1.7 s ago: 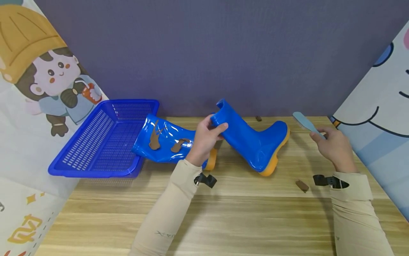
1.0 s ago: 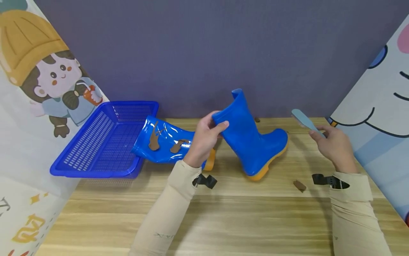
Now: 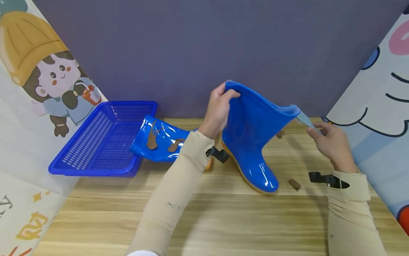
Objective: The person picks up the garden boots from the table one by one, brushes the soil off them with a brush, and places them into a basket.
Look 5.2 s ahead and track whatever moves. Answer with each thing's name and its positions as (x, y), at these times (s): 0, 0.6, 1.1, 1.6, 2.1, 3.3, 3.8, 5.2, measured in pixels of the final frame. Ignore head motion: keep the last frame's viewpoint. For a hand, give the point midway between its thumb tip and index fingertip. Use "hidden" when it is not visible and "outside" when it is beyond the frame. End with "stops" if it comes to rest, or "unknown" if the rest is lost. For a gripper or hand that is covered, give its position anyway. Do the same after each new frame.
blue rubber boot with orange sole: (251, 137) (253, 146) (253, 146) (253, 148) (246, 146) (230, 138) stops
light blue cleaning brush: (307, 122) (305, 120) (304, 119) (300, 119) (300, 119) (288, 120) (283, 121) (231, 118)
left hand: (240, 94) (256, 91) (245, 88) (262, 115) (247, 114) (208, 116) (201, 113) (207, 111)
right hand: (314, 125) (314, 125) (314, 125) (310, 123) (310, 124) (297, 125) (292, 126) (242, 126)

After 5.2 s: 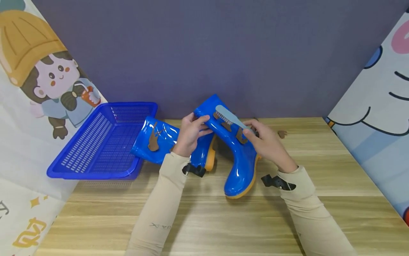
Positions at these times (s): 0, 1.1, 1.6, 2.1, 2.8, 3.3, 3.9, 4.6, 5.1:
light blue cleaning brush: (235, 119) (231, 124) (238, 120) (242, 117) (234, 121) (244, 119) (251, 116) (245, 117) (239, 129)
right hand: (245, 127) (242, 130) (247, 127) (250, 124) (245, 128) (253, 125) (260, 122) (259, 124) (254, 135)

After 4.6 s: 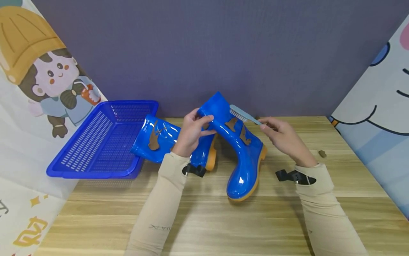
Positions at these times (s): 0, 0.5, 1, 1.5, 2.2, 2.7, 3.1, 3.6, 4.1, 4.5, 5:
light blue cleaning brush: (247, 116) (241, 128) (242, 128) (246, 126) (245, 124) (248, 126) (253, 122) (249, 119) (245, 129) (246, 129) (249, 126)
right hand: (261, 123) (256, 134) (257, 134) (260, 132) (259, 130) (261, 131) (264, 128) (263, 127) (259, 135) (259, 135) (262, 131)

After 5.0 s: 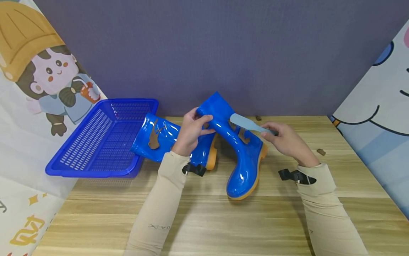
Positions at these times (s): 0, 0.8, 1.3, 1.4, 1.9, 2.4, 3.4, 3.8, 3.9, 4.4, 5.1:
light blue cleaning brush: (251, 126) (261, 115) (255, 116) (253, 114) (253, 120) (258, 114) (259, 120) (258, 132) (259, 138) (260, 142) (258, 135)
right hand: (264, 131) (273, 122) (266, 123) (264, 122) (261, 126) (267, 121) (272, 127) (274, 137) (276, 143) (275, 147) (271, 142)

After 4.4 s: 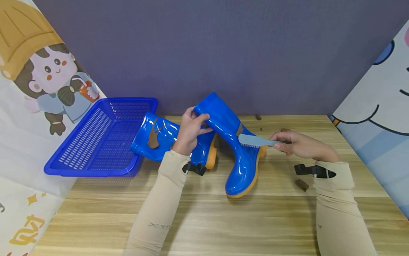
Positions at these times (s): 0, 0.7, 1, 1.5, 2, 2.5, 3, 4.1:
light blue cleaning brush: (260, 142) (258, 134) (260, 132) (263, 132) (258, 140) (259, 137) (261, 132) (259, 137)

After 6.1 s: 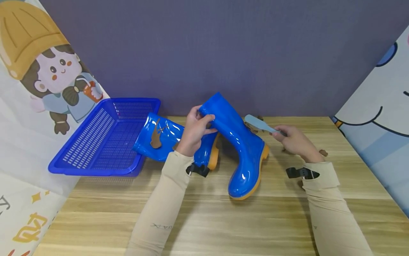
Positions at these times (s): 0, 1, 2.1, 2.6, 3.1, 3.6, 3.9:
blue rubber boot with orange sole: (238, 139) (239, 139) (244, 139) (245, 140) (245, 139) (236, 130) (229, 122)
light blue cleaning brush: (263, 126) (268, 122) (274, 118) (274, 118) (275, 116) (282, 113) (281, 113)
left hand: (211, 109) (211, 109) (228, 119) (238, 131) (238, 130) (231, 122) (222, 114)
right hand: (275, 133) (280, 128) (287, 127) (286, 127) (288, 124) (294, 120) (295, 119)

